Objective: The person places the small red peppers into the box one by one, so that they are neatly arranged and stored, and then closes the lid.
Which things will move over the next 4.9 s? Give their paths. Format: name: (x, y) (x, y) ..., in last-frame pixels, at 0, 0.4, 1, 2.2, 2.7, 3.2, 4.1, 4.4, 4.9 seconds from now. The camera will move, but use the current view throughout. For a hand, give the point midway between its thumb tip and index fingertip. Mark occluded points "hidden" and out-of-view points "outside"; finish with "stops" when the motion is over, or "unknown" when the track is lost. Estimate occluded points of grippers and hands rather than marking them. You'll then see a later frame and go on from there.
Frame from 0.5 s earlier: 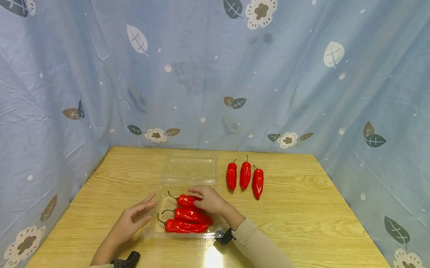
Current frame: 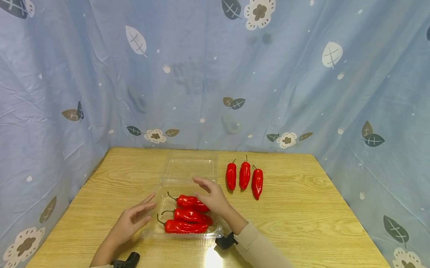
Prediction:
small red pepper: (257, 183) (257, 183) (257, 183) (257, 182) (258, 182) (259, 182) (257, 175) (249, 177) (234, 183)
right hand: (194, 188) (205, 184) (235, 175) (261, 178) (261, 181) (262, 181) (260, 174) (252, 175) (235, 181)

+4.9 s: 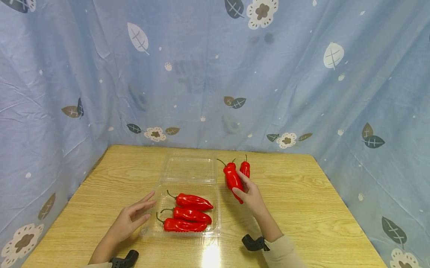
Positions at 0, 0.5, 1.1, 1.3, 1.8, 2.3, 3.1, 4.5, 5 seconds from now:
small red pepper: (234, 182) (216, 191) (201, 203) (194, 208) (191, 216) (189, 220) (188, 220) (190, 218) (191, 219)
right hand: (235, 181) (217, 191) (201, 205) (195, 210) (190, 217) (188, 222) (188, 223) (188, 217) (195, 203)

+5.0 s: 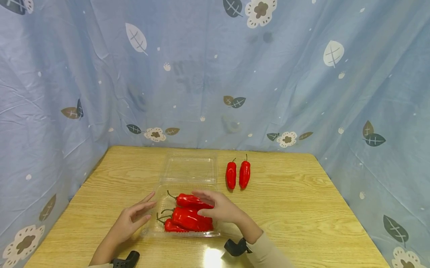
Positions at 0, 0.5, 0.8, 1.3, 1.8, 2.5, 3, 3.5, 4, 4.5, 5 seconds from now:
small red pepper: (245, 174) (245, 174) (245, 174) (245, 174) (245, 174) (245, 173) (245, 174) (246, 175) (245, 175) (242, 172) (233, 173)
right hand: (195, 203) (222, 182) (237, 176) (249, 173) (249, 172) (248, 172) (248, 173) (249, 174) (249, 174) (245, 171) (237, 171)

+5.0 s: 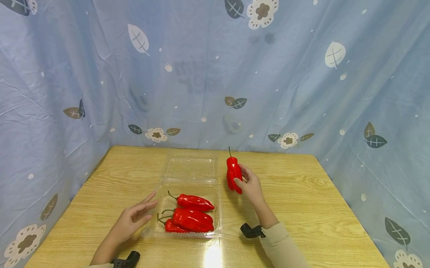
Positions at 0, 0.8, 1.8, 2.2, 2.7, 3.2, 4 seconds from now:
small red pepper: (234, 173) (219, 180) (197, 194) (194, 201) stops
right hand: (238, 172) (221, 178) (199, 194) (195, 200) (193, 205) (193, 205) (194, 200)

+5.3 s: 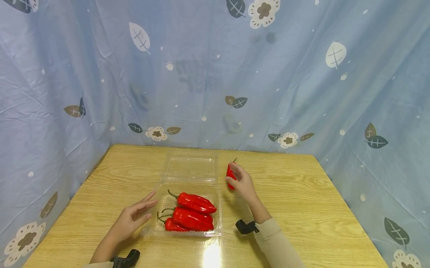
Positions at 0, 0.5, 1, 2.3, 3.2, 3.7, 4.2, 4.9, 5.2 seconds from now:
small red pepper: (230, 176) (230, 176) (232, 173) (231, 170) (219, 169) (205, 179) (198, 185) (194, 189) (193, 189)
right hand: (229, 171) (234, 172) (232, 173) (234, 172) (223, 171) (209, 181) (202, 186) (197, 190) (197, 189)

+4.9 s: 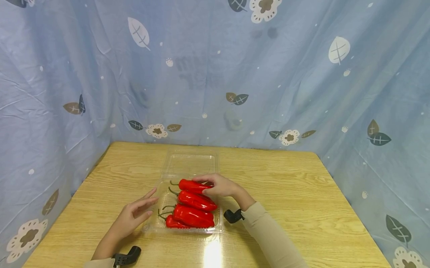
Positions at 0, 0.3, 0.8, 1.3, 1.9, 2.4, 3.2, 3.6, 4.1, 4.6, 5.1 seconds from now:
clear plastic box's hinged lid: (192, 164) (192, 164) (192, 164) (192, 164) (192, 164) (192, 164) (192, 164) (191, 163) (191, 161) (191, 158) (190, 153)
right hand: (198, 187) (197, 187) (196, 187) (197, 183) (213, 170) (221, 166) (220, 165) (219, 165) (219, 163) (220, 161) (219, 158)

